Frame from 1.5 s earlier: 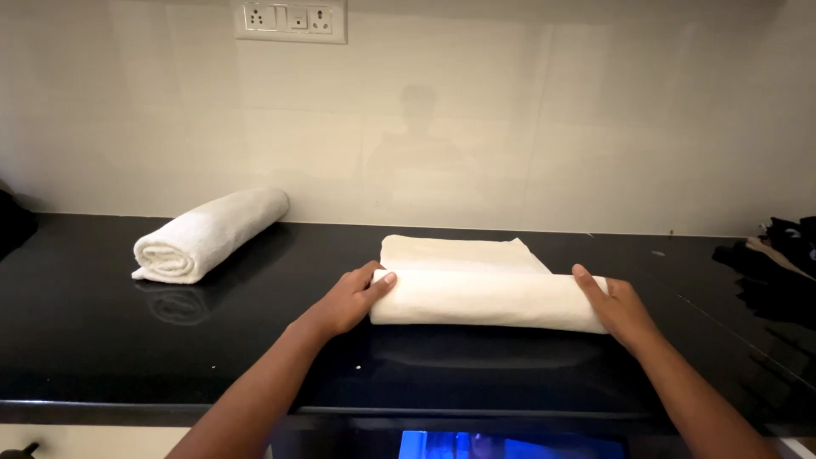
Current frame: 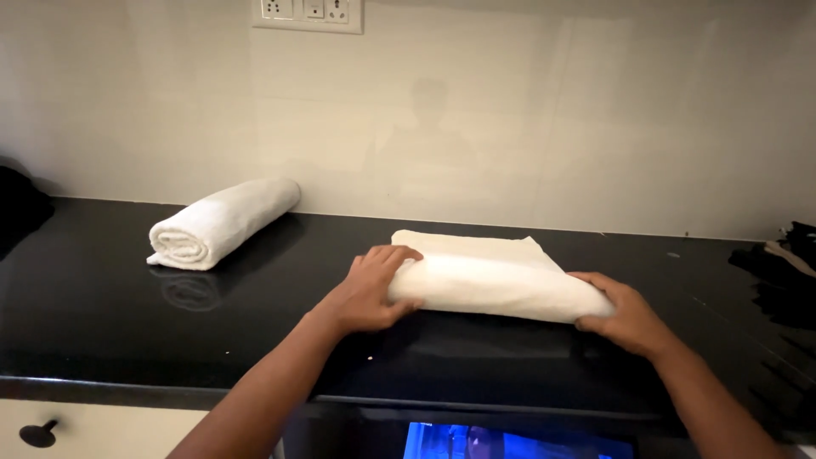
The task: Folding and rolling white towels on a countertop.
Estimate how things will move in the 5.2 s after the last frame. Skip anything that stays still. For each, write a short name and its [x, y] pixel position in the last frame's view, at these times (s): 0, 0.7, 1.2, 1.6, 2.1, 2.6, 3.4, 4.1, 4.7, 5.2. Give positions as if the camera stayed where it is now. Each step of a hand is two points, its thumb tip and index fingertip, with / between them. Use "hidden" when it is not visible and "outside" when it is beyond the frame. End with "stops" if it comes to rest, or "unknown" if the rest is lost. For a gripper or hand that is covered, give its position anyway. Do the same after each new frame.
left hand: [416, 304]/[418, 260] [407, 289]/[399, 260] [404, 267]/[388, 261] [398, 259]/[392, 265] [395, 256]/[383, 270] [396, 255]/[384, 277] [406, 264]/[403, 256] [409, 275]/[399, 258] [406, 303]/[399, 253] [407, 300]/[397, 255]
right hand: [579, 324]/[567, 276] [584, 303]/[600, 266] [589, 278]/[597, 277] [595, 272]/[594, 279] [600, 266]/[591, 283] [596, 266]/[597, 292] [598, 267]/[600, 297] [573, 282]/[584, 259] [567, 318]/[577, 263] [572, 320]/[578, 266]

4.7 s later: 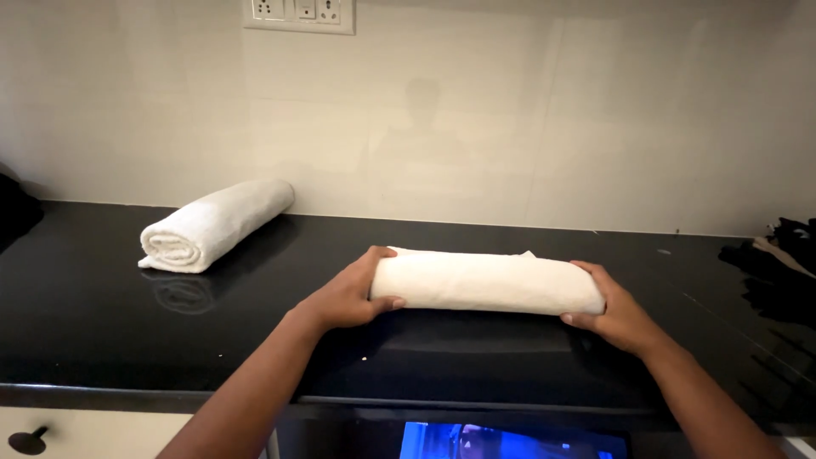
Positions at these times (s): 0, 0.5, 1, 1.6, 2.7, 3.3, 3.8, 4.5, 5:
left hand: [401, 304]/[394, 255] [402, 301]/[392, 257] [403, 301]/[389, 258] [403, 300]/[390, 260] [395, 267]/[372, 262] [387, 256]/[365, 266] [398, 289]/[375, 235] [394, 263]/[381, 263] [389, 260]/[377, 266]
right hand: [561, 317]/[570, 263] [566, 320]/[572, 265] [562, 319]/[572, 266] [561, 319]/[581, 267] [570, 295]/[577, 286] [575, 282]/[576, 296] [584, 277]/[572, 294] [596, 269]/[577, 299] [592, 268]/[583, 309]

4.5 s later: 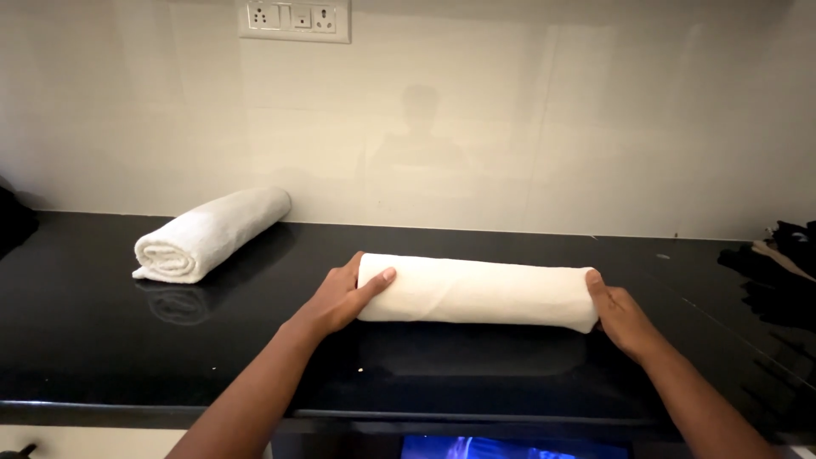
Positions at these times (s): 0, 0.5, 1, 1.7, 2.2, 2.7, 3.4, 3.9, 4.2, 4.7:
left hand: [390, 270]/[377, 270] [385, 266]/[374, 273] [383, 259]/[374, 273] [391, 271]/[374, 229] [393, 322]/[386, 243] [374, 312]/[389, 242] [377, 311]/[389, 247] [381, 313]/[383, 261] [380, 311]/[380, 263] [384, 316]/[384, 267]
right hand: [593, 273]/[575, 303] [589, 271]/[582, 313] [583, 273]/[585, 248] [553, 306]/[577, 258] [566, 283]/[570, 274] [574, 278]/[576, 277] [585, 270]/[577, 280] [550, 327]/[578, 256] [556, 316]/[572, 266] [562, 316]/[573, 266]

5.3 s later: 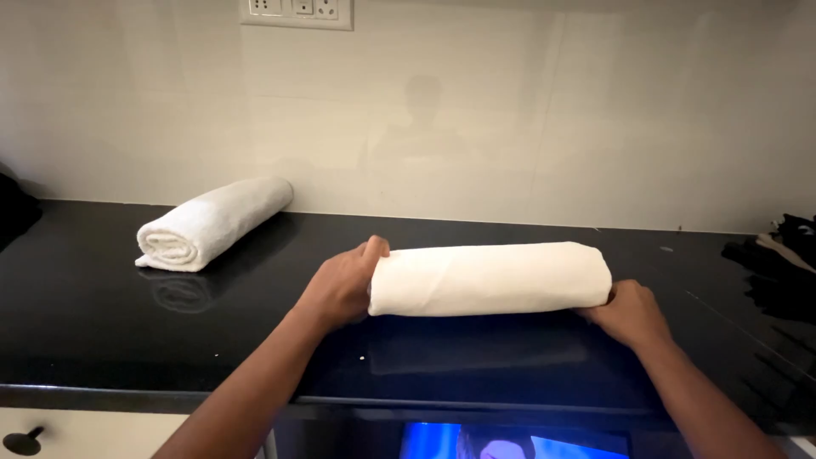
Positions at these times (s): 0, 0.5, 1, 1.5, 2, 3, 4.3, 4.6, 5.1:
cream-white towel: [488, 279] [470, 270] [415, 249] [387, 240] [391, 244] [255, 224] [266, 220] [265, 220] [218, 213]
rolled white towel: [214, 223] [214, 223] [214, 223] [214, 223] [214, 223] [214, 223] [214, 223] [189, 209] [138, 205]
left hand: [386, 286]/[382, 254] [374, 283]/[380, 256] [366, 285]/[361, 264] [347, 278]/[347, 253] [369, 294]/[376, 254] [197, 262]/[204, 236] [264, 269]/[249, 214] [243, 266]/[216, 223] [194, 249]/[158, 217]
right hand: [577, 311]/[596, 309] [591, 299]/[602, 316] [594, 302]/[601, 318] [592, 304]/[599, 318] [590, 300]/[598, 313] [585, 302]/[598, 315] [592, 306]/[604, 315] stops

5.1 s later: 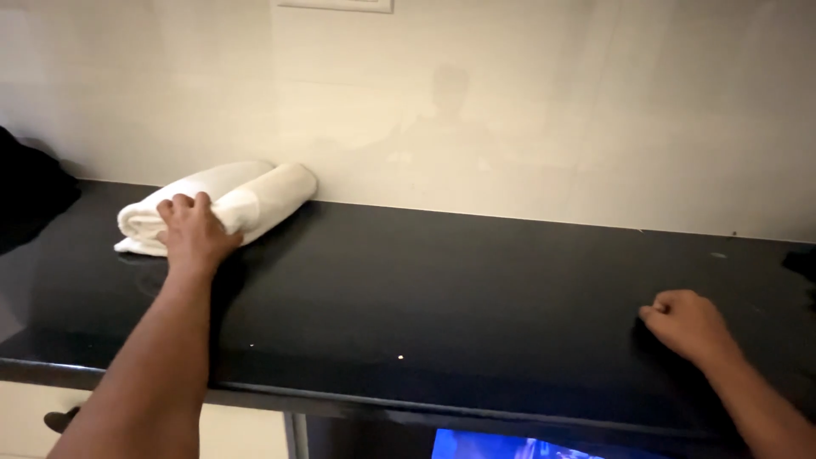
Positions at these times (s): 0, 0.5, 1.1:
left hand: [239, 236]/[208, 204] [247, 223]/[212, 155] [427, 251]/[414, 227]

